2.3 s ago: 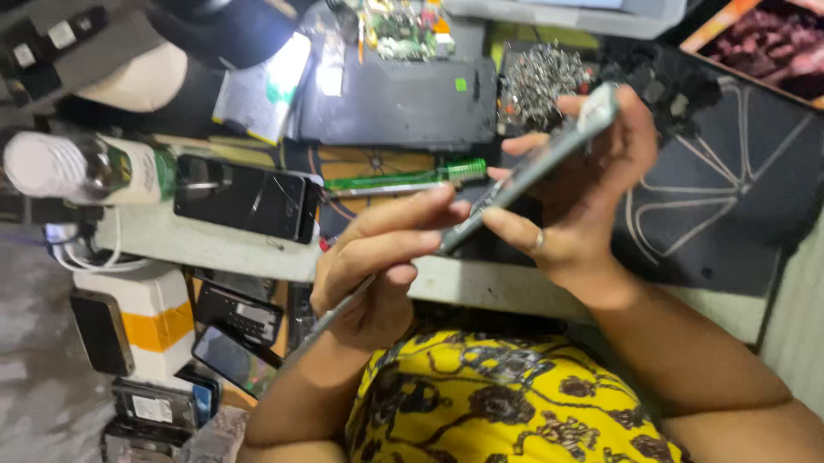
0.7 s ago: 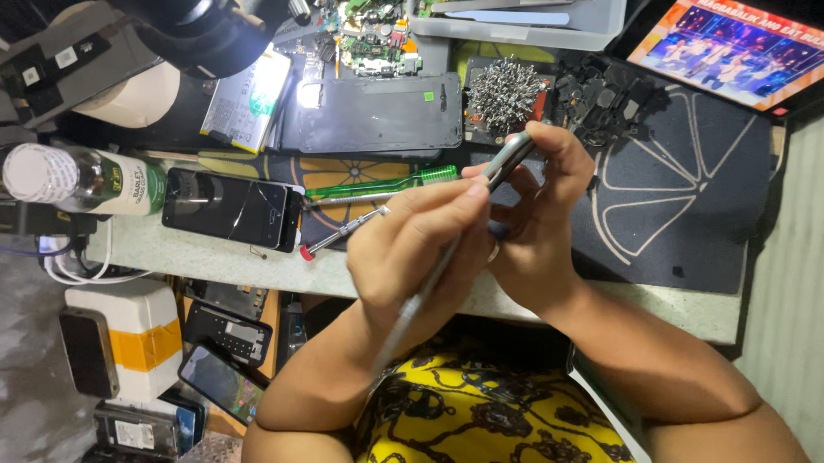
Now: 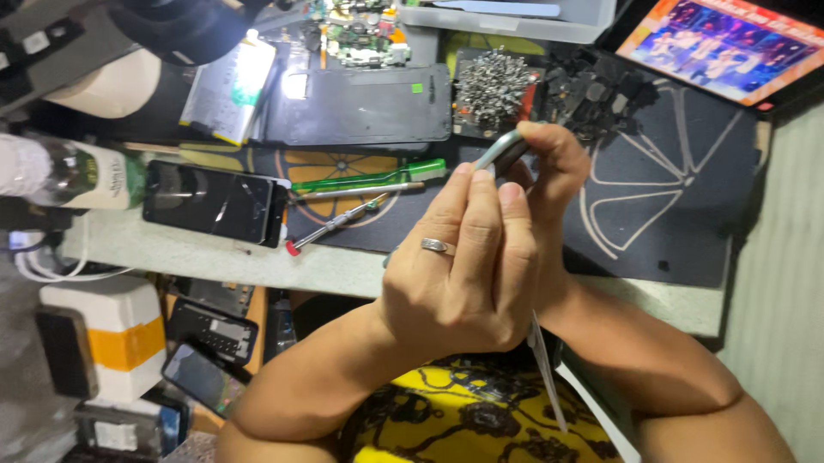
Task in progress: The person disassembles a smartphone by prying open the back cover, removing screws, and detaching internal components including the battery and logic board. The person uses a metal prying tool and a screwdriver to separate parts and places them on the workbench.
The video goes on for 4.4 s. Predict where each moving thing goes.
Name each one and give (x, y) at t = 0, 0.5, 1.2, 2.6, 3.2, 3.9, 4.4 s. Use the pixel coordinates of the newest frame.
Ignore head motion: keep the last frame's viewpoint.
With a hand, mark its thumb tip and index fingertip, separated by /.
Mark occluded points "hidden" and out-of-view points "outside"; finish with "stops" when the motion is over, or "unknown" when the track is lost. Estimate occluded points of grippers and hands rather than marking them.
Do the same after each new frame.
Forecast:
light green smartphone without back cover: (492, 165) (490, 156) (441, 221) (477, 190) (462, 199) (477, 177) (467, 165)
metal prying tool: (534, 328) (448, 314) (491, 340) (467, 309) (477, 316) hidden hidden
left hand: (506, 218)/(500, 189) (458, 216)/(479, 188) (492, 250)/(511, 210) (492, 232)/(501, 198) (490, 233)/(506, 211) (442, 291)/(457, 246) (432, 270)/(449, 226)
right hand: (484, 191)/(538, 146) (502, 179)/(529, 140) (531, 171)/(524, 190) (546, 155)/(540, 182) (541, 160)/(527, 179) (566, 122)/(545, 135) (561, 115)/(543, 124)

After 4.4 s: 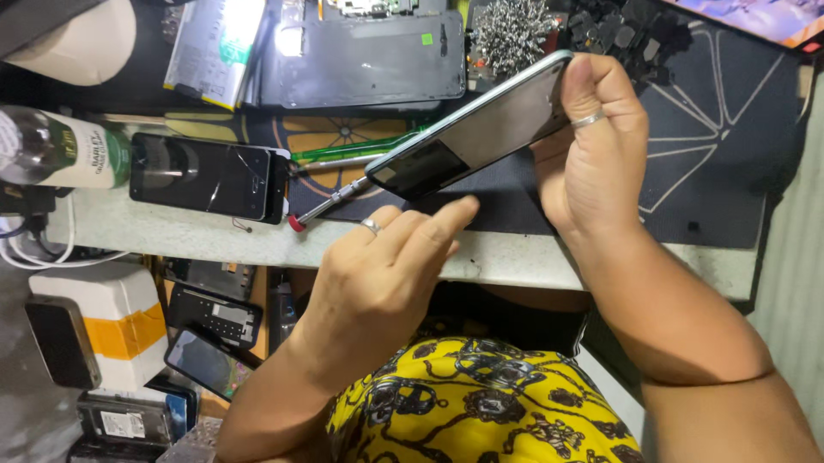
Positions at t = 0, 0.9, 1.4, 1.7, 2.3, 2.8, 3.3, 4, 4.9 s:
light green smartphone without back cover: (476, 131) (465, 174) (481, 174) (480, 173) (485, 165) (489, 164) (491, 166) (438, 186) (431, 191)
metal prying tool: hidden (313, 161) (371, 219) (376, 235) (422, 263) (428, 267) (420, 289) (467, 287) (488, 280)
left hand: (443, 248)/(462, 200) (380, 157)/(325, 132) (446, 181)/(422, 168) (456, 184)/(420, 181) (481, 186)/(446, 194) (486, 188)/(455, 196) (490, 179)/(456, 191) (517, 200)/(475, 223) (528, 192)/(490, 220)
right hand: (585, 70)/(562, 81) (539, 101)/(525, 96) (528, 139)/(521, 113) (529, 131)/(526, 114) (516, 130)/(517, 122) (507, 134)/(508, 127) (509, 134)/(512, 129) (531, 128)/(527, 149) (535, 122)/(533, 148)

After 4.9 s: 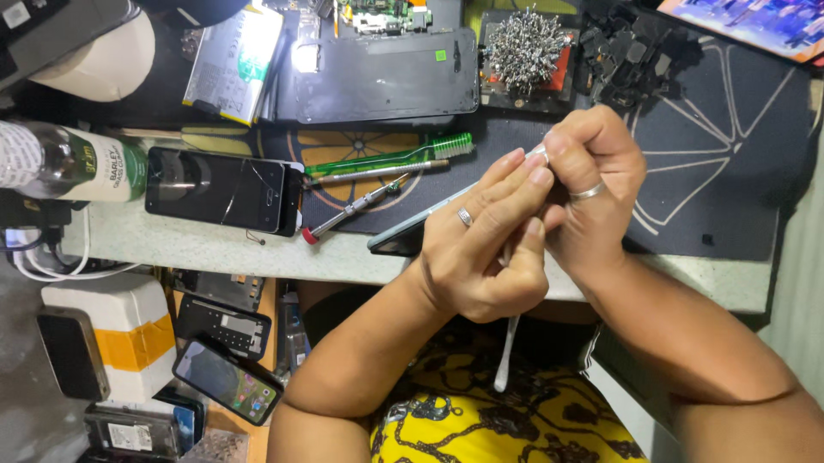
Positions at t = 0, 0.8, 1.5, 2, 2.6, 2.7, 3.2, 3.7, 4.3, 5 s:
light green smartphone without back cover: (453, 208) (435, 221) (437, 226) (431, 228) (494, 189) (496, 191) (529, 191) (543, 160) (551, 173) (562, 182)
metal prying tool: (518, 302) (509, 285) (529, 294) (518, 282) (416, 312) (414, 309) (464, 291) (447, 297) (437, 310) (411, 304)
left hand: (558, 213)/(519, 241) (552, 199)/(524, 223) (578, 210)/(537, 226) (572, 200)/(537, 208) (482, 216)/(434, 226) (481, 228)/(435, 235) (501, 229)/(469, 242) (499, 193)/(480, 209) (506, 202)/(475, 229) (507, 202)/(467, 224)
right hand: (560, 141)/(557, 167) (562, 140)/(570, 171) (566, 138)/(573, 173) (567, 138)/(573, 169) (543, 165)/(520, 138) (547, 180)/(528, 150) (535, 180)/(555, 153) (497, 151)/(541, 143) (499, 141)/(545, 171) (507, 151)/(549, 179)

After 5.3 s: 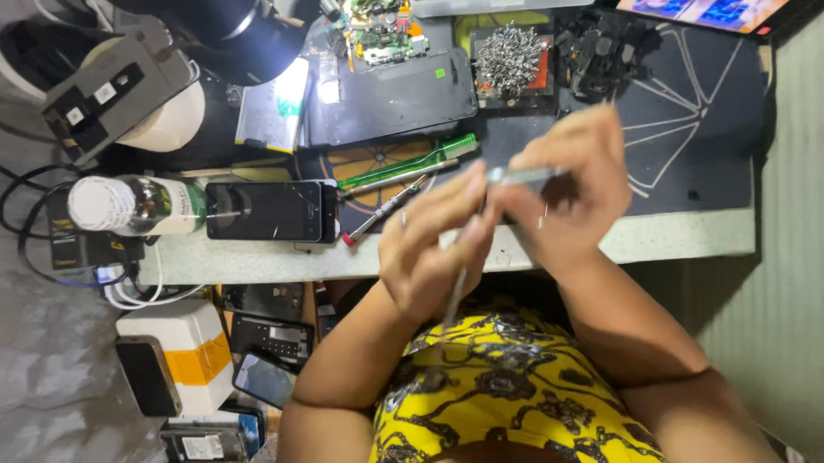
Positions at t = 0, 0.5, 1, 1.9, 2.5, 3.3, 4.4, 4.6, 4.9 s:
light green smartphone without back cover: (534, 184) (553, 176) (611, 165) (509, 134) (500, 117) (526, 120) (518, 140) (521, 145) (515, 155)
metal prying tool: (463, 270) (445, 210) (470, 183) (422, 175) (413, 185) (420, 209) (445, 248) (440, 253) (369, 190)
left hand: (498, 206)/(478, 216) (462, 229)/(459, 209) (482, 184)/(490, 177) (468, 106)/(451, 96) (464, 110)/(443, 114) (476, 147)/(449, 146) (485, 154)/(464, 166) (495, 173)/(466, 179) (432, 177)/(408, 169)
right hand: (482, 185)/(522, 161) (519, 247)/(530, 254) (527, 239)/(527, 242) (500, 86)/(532, 55) (455, 109)/(519, 60) (468, 125)/(542, 83) (462, 152)/(527, 107) (466, 173)/(534, 105) (466, 168)/(532, 107)

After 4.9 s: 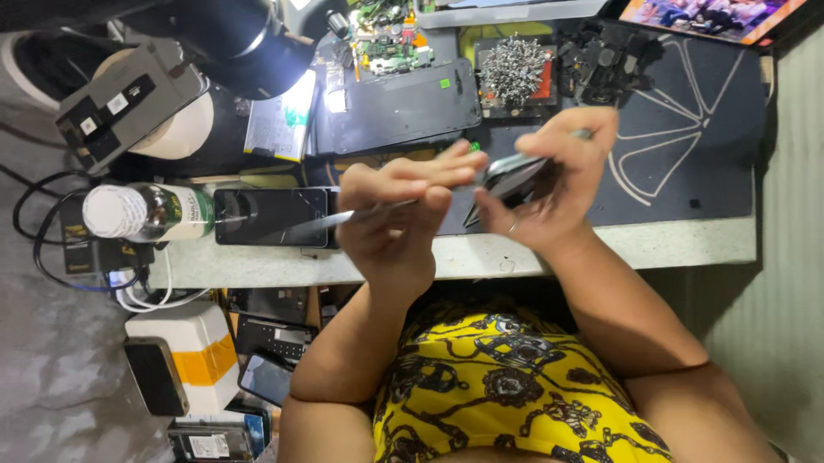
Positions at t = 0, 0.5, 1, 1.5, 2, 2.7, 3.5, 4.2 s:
light green smartphone without back cover: (518, 180) (527, 186) (514, 186) (531, 189) (540, 186) (535, 190) stops
metal prying tool: (380, 211) (459, 219) (431, 235) (348, 229) (438, 263) (452, 316) (474, 316) (450, 309)
left hand: (440, 200)/(417, 192) (490, 194)/(494, 167) (475, 196)/(478, 190) (378, 226)/(439, 183) (500, 236)/(491, 223) (499, 234)/(496, 229) (492, 240)/(499, 234) (508, 238)/(495, 237)
right hand: (471, 191)/(534, 137) (478, 202)/(574, 135) (463, 214)/(572, 139) (478, 227)/(574, 143) (490, 226)/(587, 140) (482, 242)/(579, 152) (484, 222)/(583, 167) (485, 249)/(584, 158)

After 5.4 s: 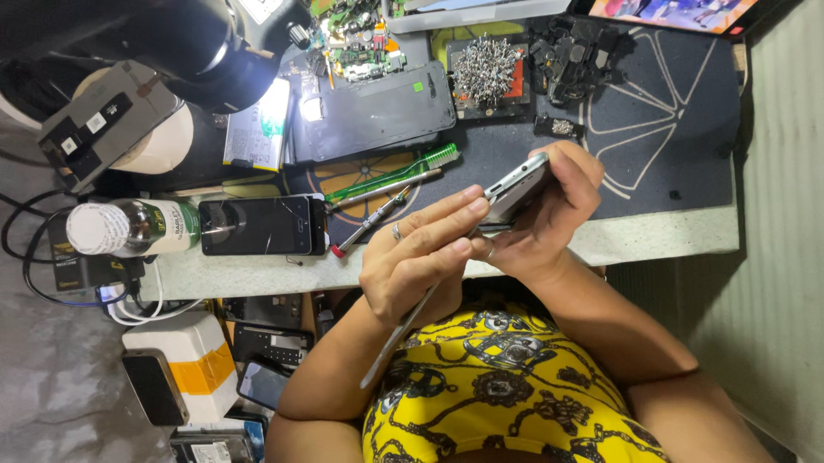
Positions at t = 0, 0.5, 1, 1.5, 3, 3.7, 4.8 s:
light green smartphone without back cover: (515, 190) (508, 197) (504, 194) (499, 189) (510, 176) (498, 197) (497, 212)
metal prying tool: (418, 306) (419, 308) (449, 317) (459, 310) (457, 324) (402, 262) (427, 202)
left hand: (474, 231)/(463, 236) (483, 228)/(465, 229) (487, 231)/(476, 230) (492, 227)/(477, 226) (493, 229)/(480, 233) (495, 216)/(482, 220) (464, 241)/(449, 231)
right hand: (463, 245)/(563, 158) (463, 233)/(551, 164) (470, 229)/(538, 166) (474, 215)/(520, 157) (501, 171)/(507, 174) (517, 188)/(510, 197) (545, 202)/(532, 191)

